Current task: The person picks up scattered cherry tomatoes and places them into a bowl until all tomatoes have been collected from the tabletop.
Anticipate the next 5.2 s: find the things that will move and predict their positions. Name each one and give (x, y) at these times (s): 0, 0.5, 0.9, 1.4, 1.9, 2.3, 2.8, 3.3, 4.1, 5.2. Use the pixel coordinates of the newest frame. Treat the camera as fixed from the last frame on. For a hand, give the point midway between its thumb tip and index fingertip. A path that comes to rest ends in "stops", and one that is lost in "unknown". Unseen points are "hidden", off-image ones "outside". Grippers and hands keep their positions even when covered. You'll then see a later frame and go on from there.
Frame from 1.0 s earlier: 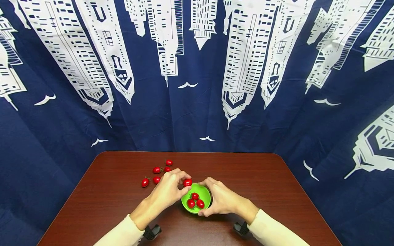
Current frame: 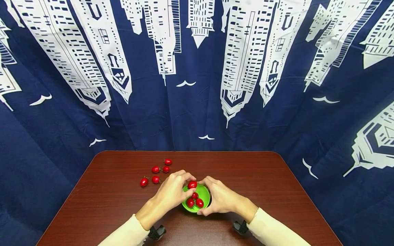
red cherry tomato: (192, 184) (190, 190) (189, 195) stops
left hand: (198, 185) (198, 184) (194, 183) (187, 182) (176, 181) (169, 181) (160, 180) (154, 181) (152, 183) (150, 182)

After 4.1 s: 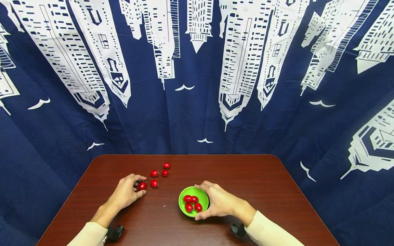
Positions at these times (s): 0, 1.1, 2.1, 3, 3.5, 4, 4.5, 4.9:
red cherry tomato: (142, 187) (141, 185) (148, 181) (167, 182) (176, 182) (181, 184) (185, 186) (188, 186)
left hand: (151, 186) (149, 186) (154, 181) (175, 182) (184, 183) (189, 184) (193, 186) (195, 187)

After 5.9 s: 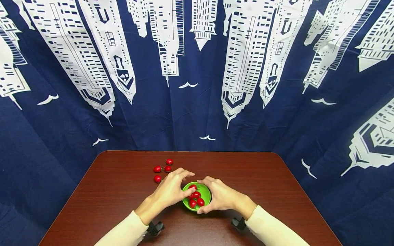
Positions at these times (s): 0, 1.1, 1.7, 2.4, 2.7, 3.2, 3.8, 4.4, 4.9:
red cherry tomato: (158, 179) (158, 179) (158, 179) (158, 179) (158, 180) (159, 180) (164, 180) (175, 180) (183, 180)
left hand: (198, 182) (181, 177) (172, 178) (166, 181) (165, 181) (166, 181) (171, 181) (181, 182) (189, 182)

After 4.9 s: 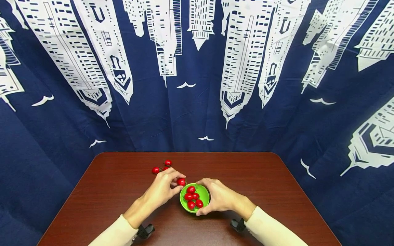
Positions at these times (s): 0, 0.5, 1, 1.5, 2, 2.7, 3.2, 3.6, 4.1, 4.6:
red cherry tomato: (181, 182) (187, 184) (194, 189) (198, 194) (202, 196) stops
left hand: (188, 183) (194, 186) (200, 191) (204, 191) (203, 190) (195, 182) (183, 176) (174, 172) (167, 169) (165, 170)

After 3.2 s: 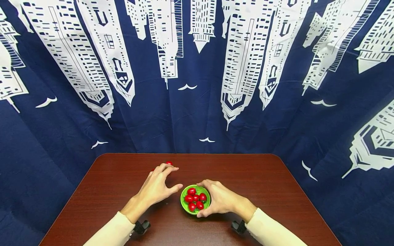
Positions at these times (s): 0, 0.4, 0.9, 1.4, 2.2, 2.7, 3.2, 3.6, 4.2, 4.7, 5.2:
red cherry tomato: (157, 172) (157, 172) (157, 172) (157, 172) (156, 173) (155, 172) (156, 171) (158, 172) (167, 175) (175, 180) (180, 187)
left hand: (184, 177) (175, 173) (168, 171) (166, 172) (163, 174) (162, 174) (163, 172) (165, 173) (174, 176) (182, 182) (188, 188)

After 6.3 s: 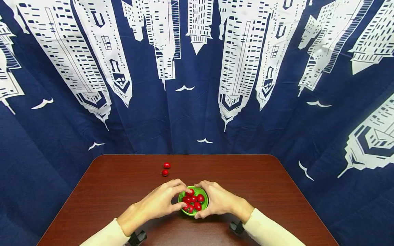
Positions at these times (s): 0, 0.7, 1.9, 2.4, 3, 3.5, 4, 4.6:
left hand: (192, 199) (192, 194) (182, 177) (177, 174) (174, 175) stops

